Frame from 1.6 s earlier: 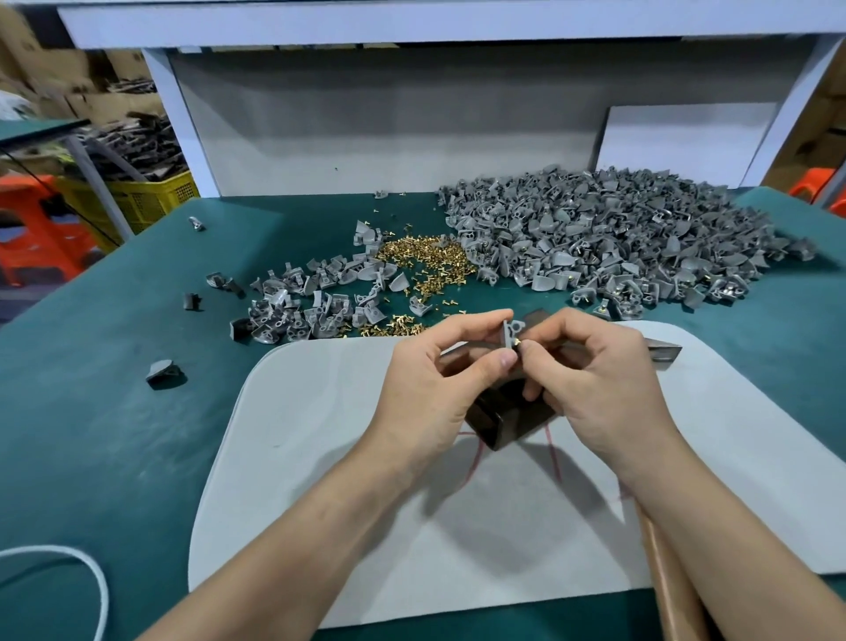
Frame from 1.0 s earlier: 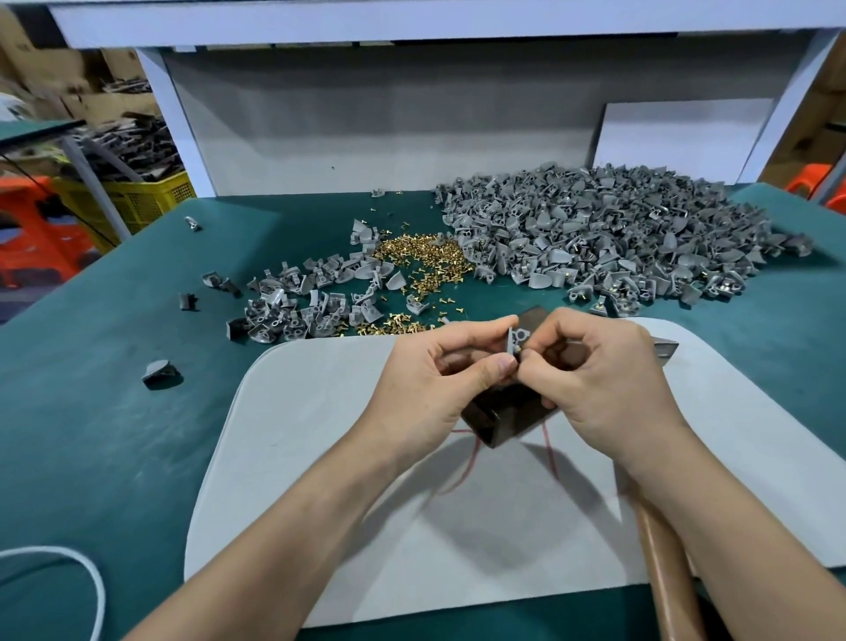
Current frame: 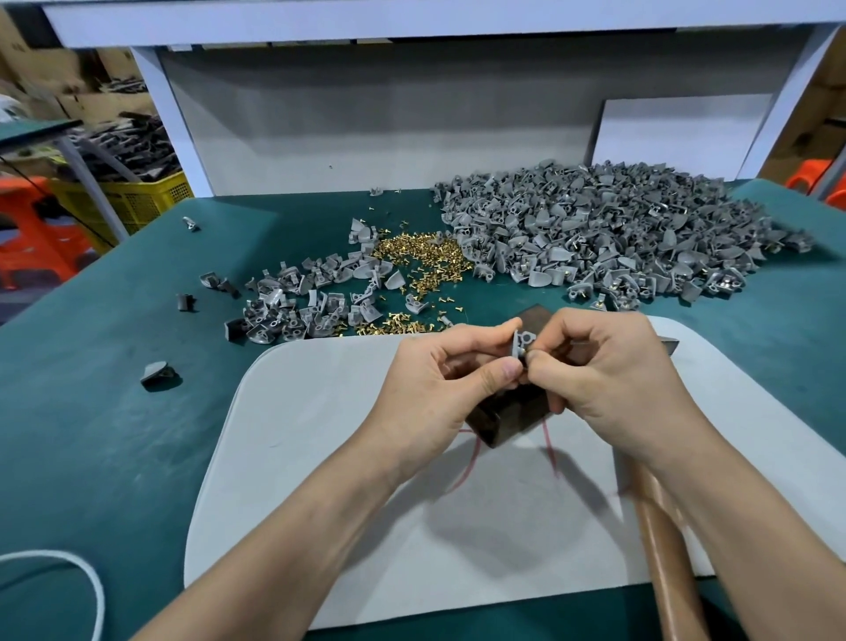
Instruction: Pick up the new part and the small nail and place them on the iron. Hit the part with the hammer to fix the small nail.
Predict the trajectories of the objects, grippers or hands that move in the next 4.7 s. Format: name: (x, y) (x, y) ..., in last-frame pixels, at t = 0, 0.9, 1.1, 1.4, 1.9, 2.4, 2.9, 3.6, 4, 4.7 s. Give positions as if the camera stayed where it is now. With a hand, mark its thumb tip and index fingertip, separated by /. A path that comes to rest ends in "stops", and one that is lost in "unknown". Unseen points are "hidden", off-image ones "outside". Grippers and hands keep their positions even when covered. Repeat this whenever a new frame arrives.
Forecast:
small gray plastic part: (521, 342) (514, 328) (518, 330) (524, 338) (504, 328) (493, 340) (497, 359) (497, 364) (496, 366) (510, 367)
small brass nail: (526, 354) (522, 339) (526, 339) (531, 347) (521, 349) (510, 351) (500, 354) (499, 357) (499, 358) (511, 360)
left hand: (518, 368)/(529, 314) (520, 356)/(518, 315) (524, 361)/(522, 319) (525, 370)/(527, 327) (519, 354)/(501, 323) (510, 362)/(495, 335) (503, 378)/(500, 355) (500, 373)/(493, 358) (495, 376)/(490, 363) (498, 365)/(501, 362)
right hand: (523, 367)/(532, 373) (518, 344)/(524, 344) (521, 344)/(531, 348) (525, 352)/(531, 353) (517, 331)/(517, 327) (505, 351)/(507, 332) (502, 371)/(505, 350) (508, 373)/(503, 354) (504, 376)/(501, 357) (572, 325)/(609, 335)

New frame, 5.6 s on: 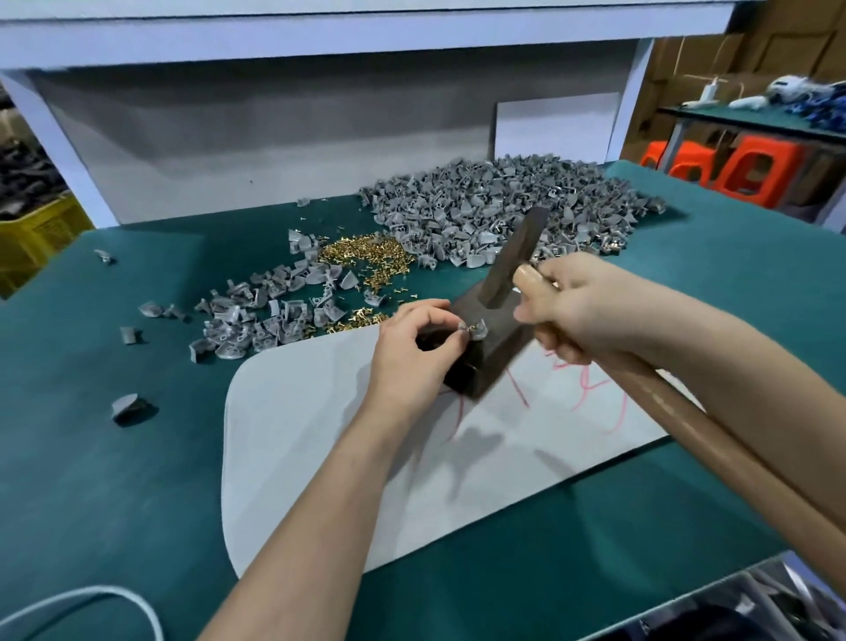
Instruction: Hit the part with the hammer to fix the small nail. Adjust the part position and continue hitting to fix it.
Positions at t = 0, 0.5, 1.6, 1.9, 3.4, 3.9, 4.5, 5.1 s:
small gray plastic part: (477, 330) (477, 333) (474, 328) (473, 329) (468, 324) (472, 320) (476, 302) (473, 302)
hammer with wooden handle: (654, 394) (643, 383) (640, 367) (616, 412) (606, 433) stops
left hand: (465, 333)/(467, 327) (461, 334)/(465, 328) (462, 330)/(465, 335) (459, 328)/(465, 333) (464, 328)/(460, 329) (472, 332)/(472, 298) (480, 323)/(473, 275) (479, 321)/(471, 279)
right hand: (512, 304)/(533, 309) (498, 270)/(518, 316) (545, 229)/(546, 272) (547, 300)/(572, 318) (460, 328)/(479, 333) (467, 324)/(479, 329) (480, 308)/(487, 310) (480, 309)/(481, 311)

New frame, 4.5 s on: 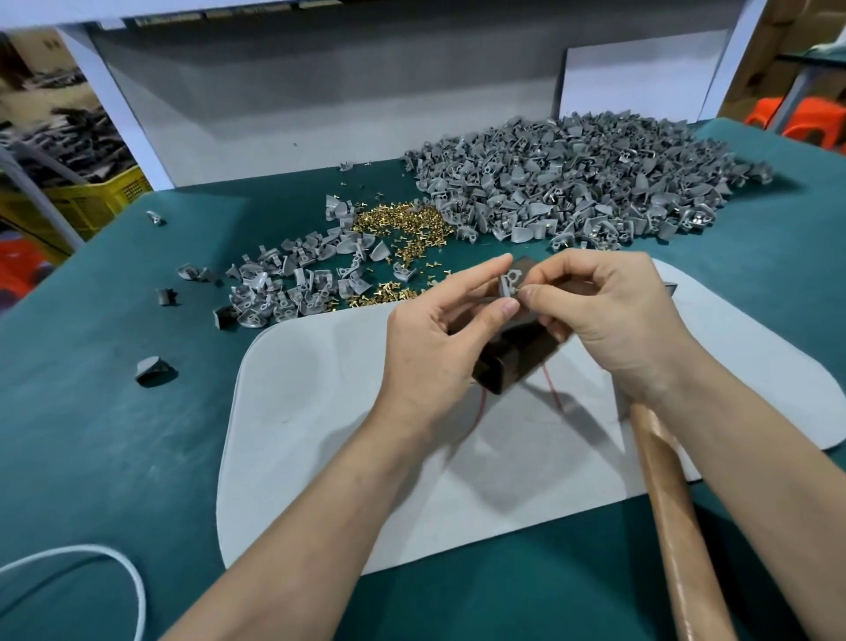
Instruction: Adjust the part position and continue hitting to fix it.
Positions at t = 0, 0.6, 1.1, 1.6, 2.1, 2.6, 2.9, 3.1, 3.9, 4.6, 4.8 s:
left hand: (513, 308)/(508, 250) (511, 305)/(506, 255) (512, 307)/(510, 262) (514, 308)/(511, 265) (516, 313)/(510, 264) (518, 314)/(511, 267) (514, 312)/(512, 270) (511, 305)/(510, 265) (510, 307)/(509, 270) (499, 302)/(512, 270) (494, 304)/(510, 269)

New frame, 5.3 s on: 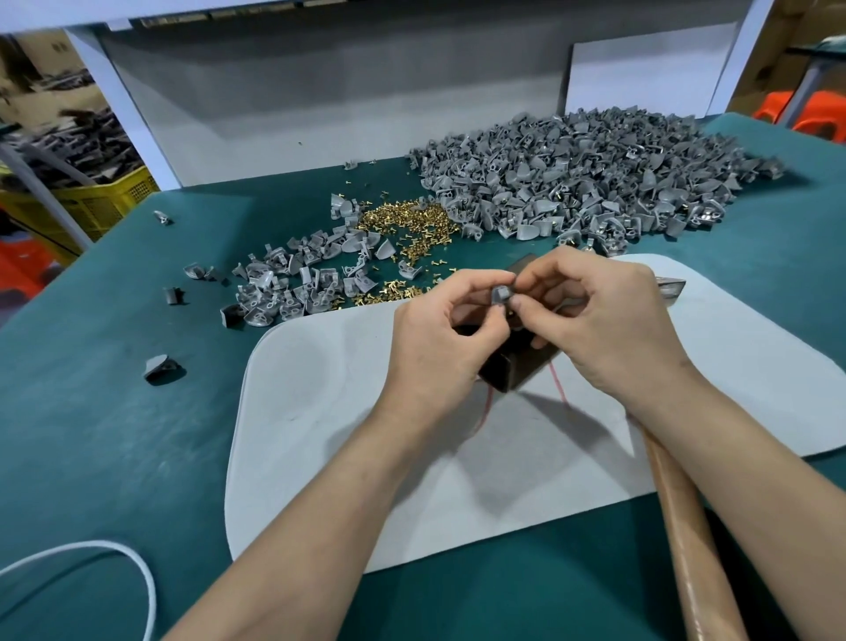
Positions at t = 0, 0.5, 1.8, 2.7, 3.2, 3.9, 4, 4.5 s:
small gray plastic part: (501, 295) (498, 299) (502, 283) (514, 276) (512, 284) (507, 282) (510, 278) (512, 284)
small brass nail: (509, 308) (508, 310) (503, 273) (512, 268) hidden hidden hidden (515, 276)
left hand: (501, 311)/(515, 280) (499, 312)/(509, 283) (490, 275)/(490, 285) (509, 293)/(516, 268) (509, 302)/(507, 284) (509, 299)/(505, 282) (511, 294)/(506, 279) (502, 290)/(510, 281)
right hand: (512, 301)/(513, 289) (509, 299)/(506, 297) (517, 289)/(505, 276) (513, 286)/(526, 269) (501, 302)/(519, 283) stops

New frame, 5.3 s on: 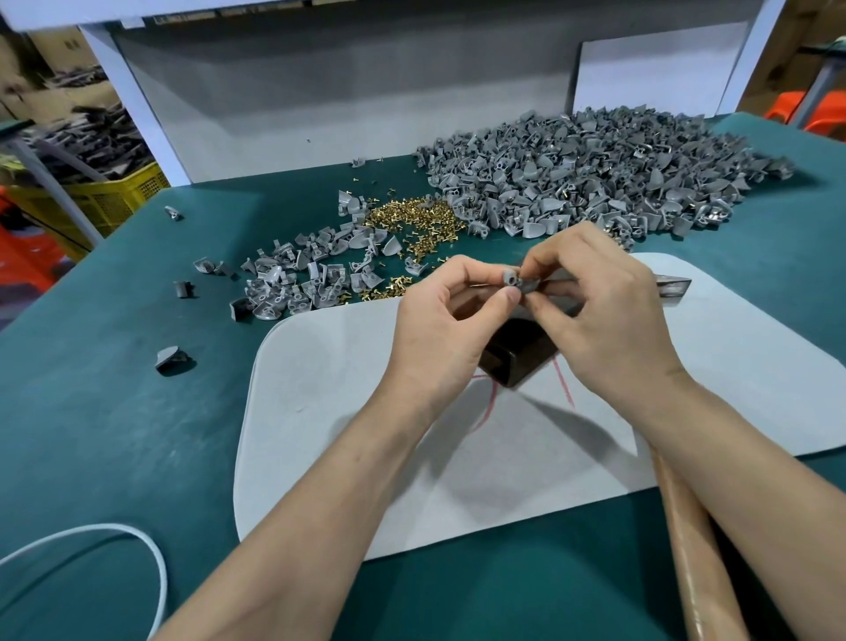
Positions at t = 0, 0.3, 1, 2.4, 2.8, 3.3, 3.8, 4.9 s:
small gray plastic part: (518, 282) (519, 284) (518, 289) (523, 312) (518, 314) (521, 309) (520, 312) (513, 309)
small brass nail: (521, 280) hidden hidden (523, 303) (522, 303) (520, 303) hidden hidden
hammer with wooden handle: (669, 470) (669, 470) (669, 470) (796, 391) (725, 424) (723, 402) (670, 436) (663, 466)
left hand: (512, 298)/(515, 285) (511, 301)/(515, 290) (514, 302)/(516, 291) (502, 310)/(509, 307) (501, 308)/(506, 307) (501, 308)/(506, 306) (507, 316)/(513, 311) (506, 316)/(506, 312)
right hand: (531, 294)/(527, 277) (528, 297)/(524, 282) (530, 303)/(521, 286) (580, 195)/(600, 263) (540, 232)/(568, 286) (549, 225)/(579, 290) (530, 317)/(535, 312) (530, 276)/(543, 299)

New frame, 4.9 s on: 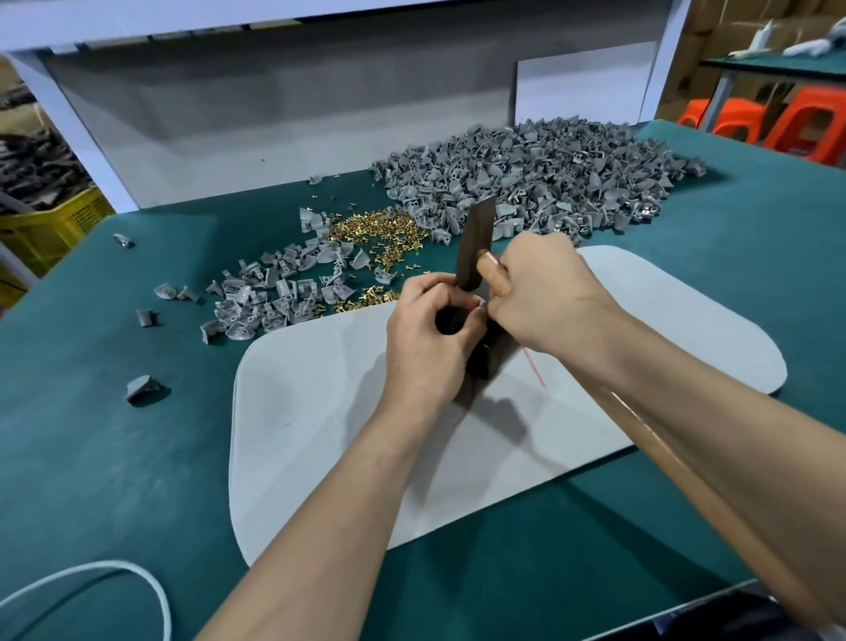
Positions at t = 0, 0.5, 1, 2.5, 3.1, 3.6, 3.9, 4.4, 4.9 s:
hammer with wooden handle: (628, 423) (508, 276) (501, 273) (643, 346) (624, 368) (615, 357) (615, 364) (613, 377) (643, 366)
left hand: (477, 314)/(477, 309) (476, 311)/(488, 302) (473, 310)/(479, 302) (461, 306)/(460, 298) (469, 307)/(463, 305) (472, 309)/(463, 311) (476, 307)/(468, 314) (477, 306)/(476, 314) (469, 306)/(473, 314)
right hand: (496, 275)/(510, 294) (500, 299)/(507, 301) (502, 304)/(511, 308) (489, 246)/(518, 283) (471, 289)/(488, 300) (477, 280)/(475, 281) (479, 285)/(480, 284) (475, 289)/(486, 298) (483, 255)/(503, 277)

